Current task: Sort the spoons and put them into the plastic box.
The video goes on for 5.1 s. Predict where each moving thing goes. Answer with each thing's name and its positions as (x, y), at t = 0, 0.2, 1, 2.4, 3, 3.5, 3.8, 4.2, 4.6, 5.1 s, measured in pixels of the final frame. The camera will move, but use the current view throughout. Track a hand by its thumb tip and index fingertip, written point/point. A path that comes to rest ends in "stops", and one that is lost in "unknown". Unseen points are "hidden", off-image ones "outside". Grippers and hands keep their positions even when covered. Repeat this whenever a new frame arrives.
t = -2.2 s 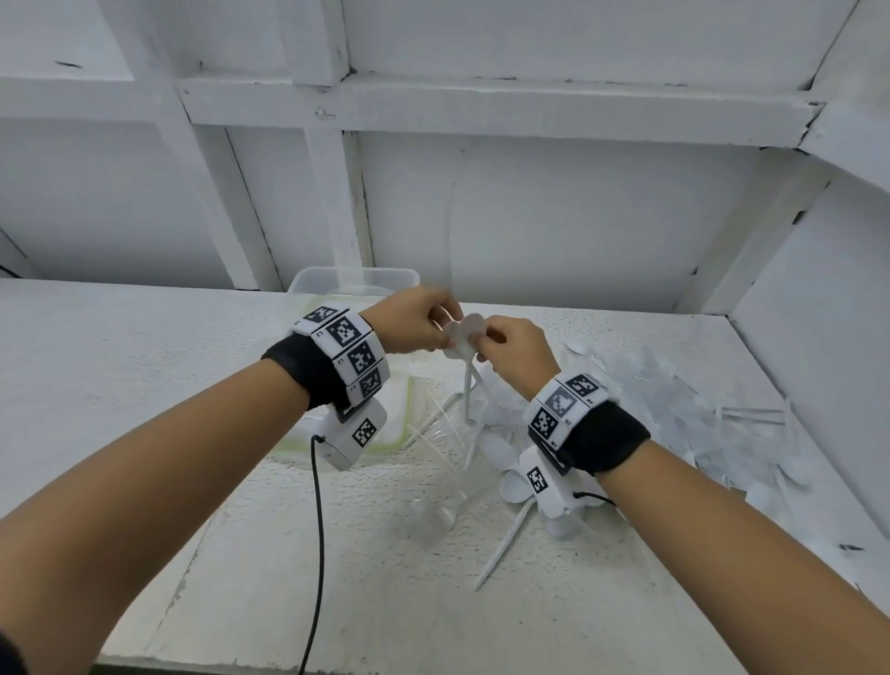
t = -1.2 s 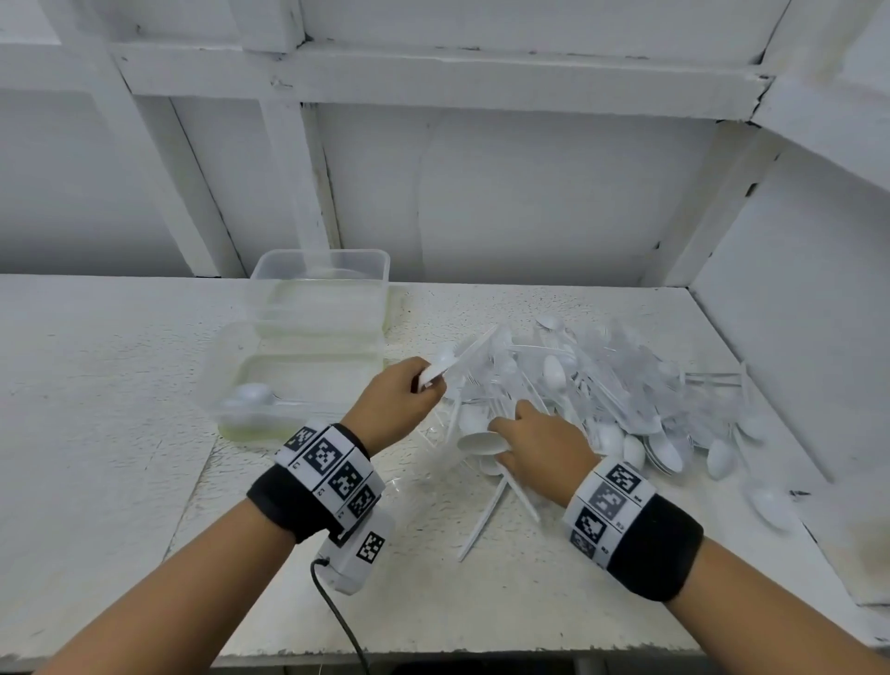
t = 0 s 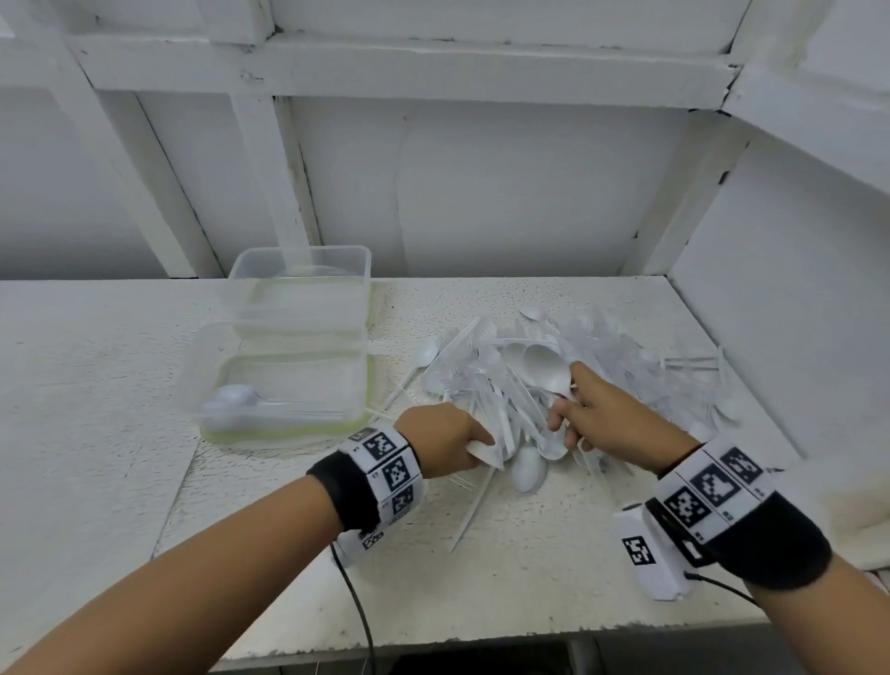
stack of white plastic spoons: (483, 452) (484, 463) (386, 355) (478, 466) (462, 464) (410, 403) (403, 400) (405, 408) (404, 415) (411, 406)
small bunch of white plastic spoons: (552, 379) (563, 375) (521, 392) (606, 410) (588, 407) (569, 393) (548, 387) (533, 349) (469, 353) (463, 361)
left hand: (486, 449)/(495, 445) (484, 451)/(480, 453) (394, 344)/(404, 360) (462, 471)/(461, 459) (445, 478)/(448, 468) (434, 432)/(442, 420) (439, 423)/(446, 407) (453, 422)/(452, 409) (423, 348)/(455, 376) (429, 380)/(434, 385)
right hand: (555, 399)/(552, 396) (559, 397)/(558, 394) (522, 400)/(531, 405) (571, 406)/(561, 424) (555, 414)/(542, 418) (544, 401)/(532, 405) (514, 362)/(507, 376) (490, 345)/(507, 346) (442, 363)/(439, 348) (443, 363)/(445, 383)

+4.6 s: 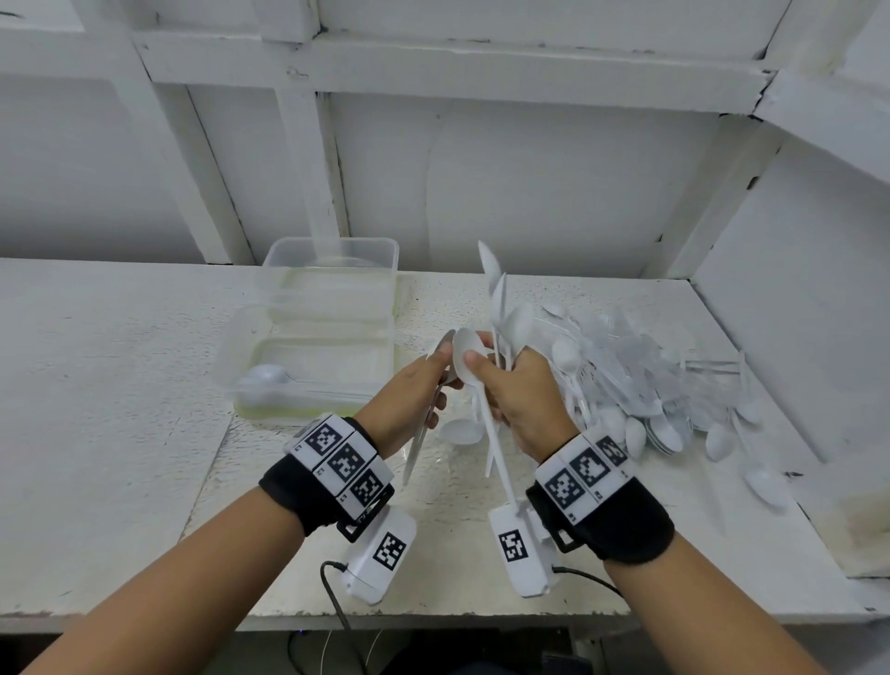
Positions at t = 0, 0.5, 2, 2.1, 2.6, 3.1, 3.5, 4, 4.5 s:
stack of white plastic spoons: (431, 397) (438, 389) (457, 397) (451, 397) (452, 371) (429, 385) (436, 392) (414, 382) (408, 372)
small bunch of white plastic spoons: (495, 341) (489, 348) (501, 345) (500, 351) (487, 374) (479, 356) (451, 348) (449, 345) hidden
left hand: (453, 334)/(482, 362) (456, 366)/(460, 371) (457, 333)/(471, 345) (445, 336)/(457, 342) (439, 325)/(448, 320) (441, 316)/(435, 331) (424, 322)/(451, 337) (404, 325)/(404, 329) (410, 322)/(415, 342)
right hand: (469, 349)/(466, 336) (470, 350)/(471, 370) (485, 354)/(480, 346) (485, 360)/(476, 367) (468, 373)/(465, 410) (460, 368)/(459, 362) (441, 365)/(446, 366) (447, 360)/(436, 352) (419, 373)/(406, 364)

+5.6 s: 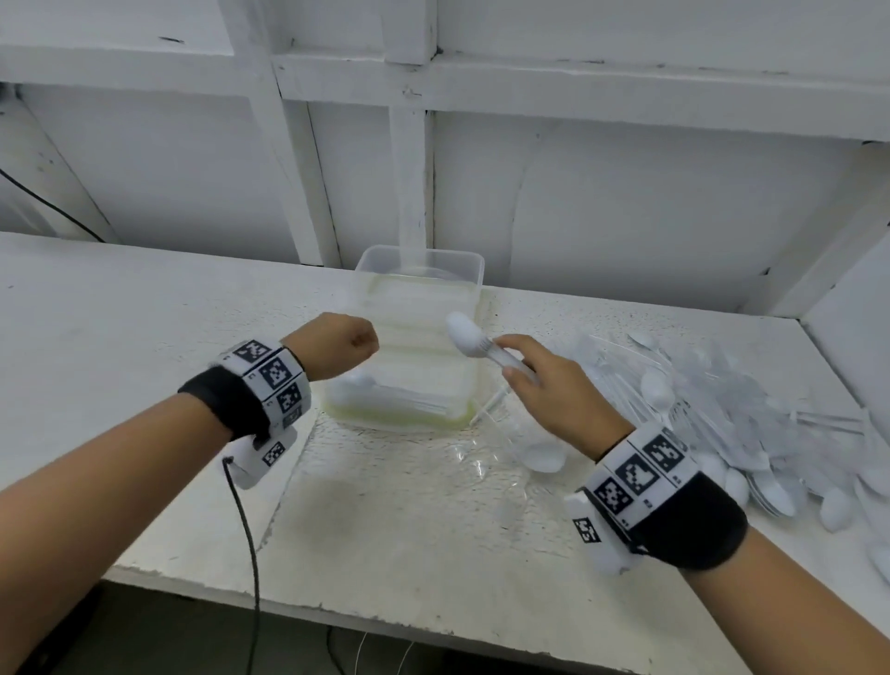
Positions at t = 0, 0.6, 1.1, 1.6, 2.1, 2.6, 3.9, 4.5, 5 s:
stack of white plastic spoons: (491, 351) (407, 327) (382, 363) (371, 383) (372, 384) (381, 385) stops
stack of white plastic spoons: hidden hidden hidden hidden hidden hidden (538, 404) (547, 371) (604, 431)
small bunch of white plastic spoons: hidden hidden hidden hidden hidden hidden hidden (634, 459) (679, 427)
left hand: (373, 340)/(372, 348) (365, 370)/(363, 378) (364, 374)/(375, 384) (333, 325)/(333, 315) (329, 331)/(333, 318) (331, 308)/(331, 297) (547, 381)/(549, 394) (568, 370)/(555, 357) (605, 452)/(584, 457)
right hand: (501, 365)/(489, 338) (425, 336)/(416, 318) (390, 363)/(387, 358) (387, 378)/(385, 376) (390, 380)/(388, 376) (404, 350)/(402, 347) (597, 426)/(572, 421) (651, 454)/(638, 454) (664, 430)/(667, 447)

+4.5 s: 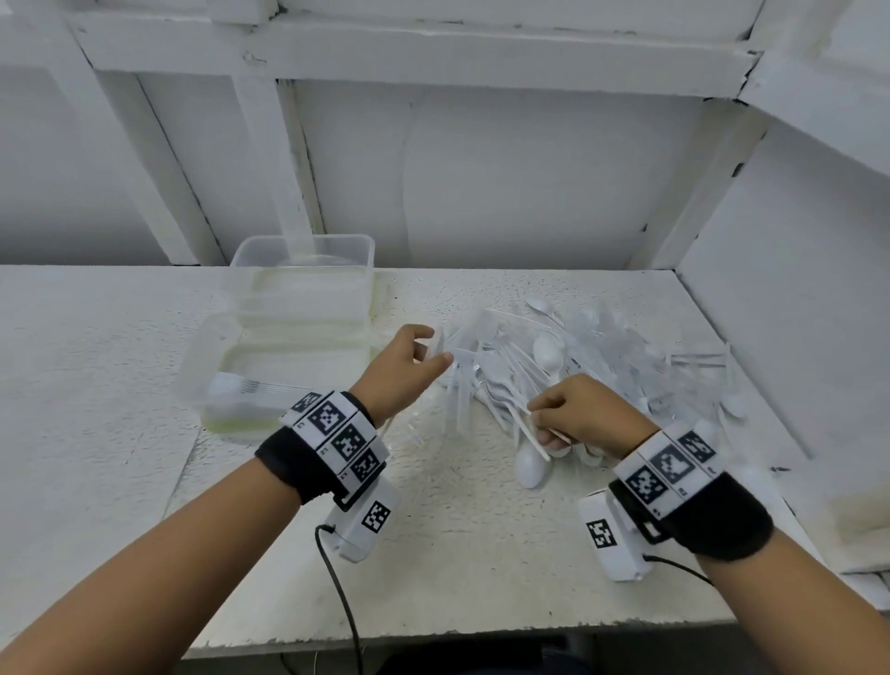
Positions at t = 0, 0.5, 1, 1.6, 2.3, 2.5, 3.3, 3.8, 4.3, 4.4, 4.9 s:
stack of white plastic spoons: (432, 351) (495, 402) (501, 422) (435, 371) (526, 429) (508, 428) (451, 405) (409, 393) (409, 389) (413, 390) (404, 397)
small bunch of white plastic spoons: (526, 425) (561, 388) (549, 379) (542, 402) (594, 357) (594, 358) (500, 368) (497, 378) (487, 342) (485, 334) (459, 336)
left hand: (451, 347)/(440, 335) (499, 422)/(478, 431) (498, 445)/(475, 451) (445, 381)/(451, 386) (539, 433)/(511, 449) (520, 440)/(504, 445) (464, 416)/(465, 431) (424, 399)/(420, 421) (430, 401)/(420, 418) (436, 401)/(427, 421) (430, 406)/(417, 429)
right hand: (539, 417)/(530, 419) (548, 393)/(552, 408) (544, 387)/(544, 409) (538, 412)/(565, 423) (584, 371)/(573, 387) (583, 375)/(576, 382) (487, 381)/(489, 400) (492, 412)/(490, 423) (472, 360)/(468, 380) (460, 349)/(463, 374) (441, 345)/(460, 375)

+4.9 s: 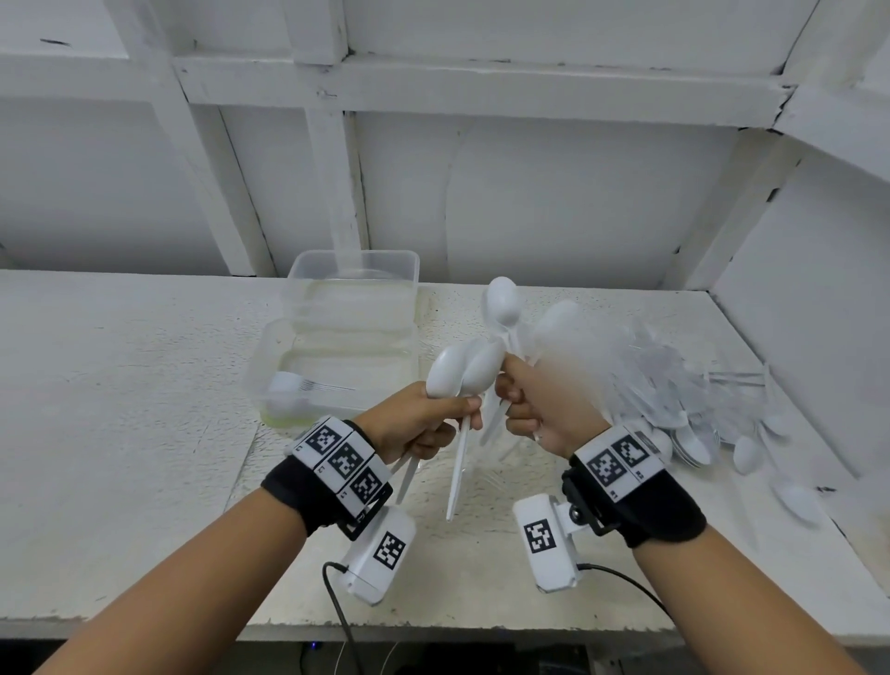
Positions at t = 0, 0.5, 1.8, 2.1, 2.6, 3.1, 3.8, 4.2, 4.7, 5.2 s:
stack of white plastic spoons: (460, 395) (449, 385) (461, 390) (459, 416) (456, 381) (461, 375) (450, 367) (448, 371) (445, 377) (445, 377)
small bunch of white plastic spoons: (512, 341) (535, 342) (502, 341) (505, 339) (520, 352) (510, 369) (520, 353) (503, 341) (478, 363) (474, 356)
left hand: (484, 405)/(472, 425) (472, 378)/(470, 401) (465, 363)/(473, 399) (481, 374)/(499, 406) (457, 370)/(479, 377) (459, 357)/(481, 368) (445, 353)/(462, 357) (454, 358)/(467, 357) (461, 360)/(469, 357) (463, 377)/(470, 373)
right hand: (494, 349)/(513, 377) (502, 333)/(503, 363) (482, 355)/(481, 359) (495, 354)/(493, 360) (510, 351)/(508, 358) (484, 366)/(479, 366) (506, 354)/(494, 347) (507, 352)/(498, 358) (485, 376)/(475, 373) (479, 376)/(475, 362)

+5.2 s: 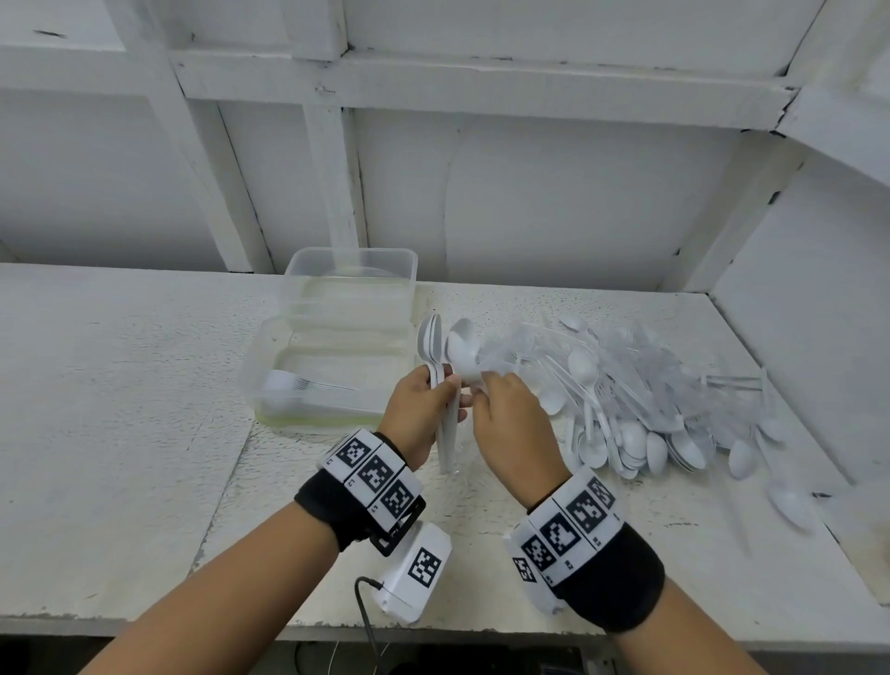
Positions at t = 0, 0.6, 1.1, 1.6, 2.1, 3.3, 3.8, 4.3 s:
stack of white plastic spoons: (439, 379) (448, 387) (448, 389) (447, 408) (465, 416) (383, 337) (356, 306) (314, 357)
left hand: (458, 379)/(465, 374) (464, 376)/(472, 374) (458, 385)/(470, 380) (468, 381)/(481, 399) (476, 407)/(491, 428) (400, 328)/(419, 330) (356, 331)/(366, 346) (258, 332)/(257, 347)
right hand: (473, 379)/(470, 364) (470, 356)/(464, 358) (483, 334)/(493, 335) (468, 335)/(466, 327) (451, 343)/(443, 339) (418, 342)/(417, 322) (387, 323)/(385, 307) (346, 360)/(343, 355)

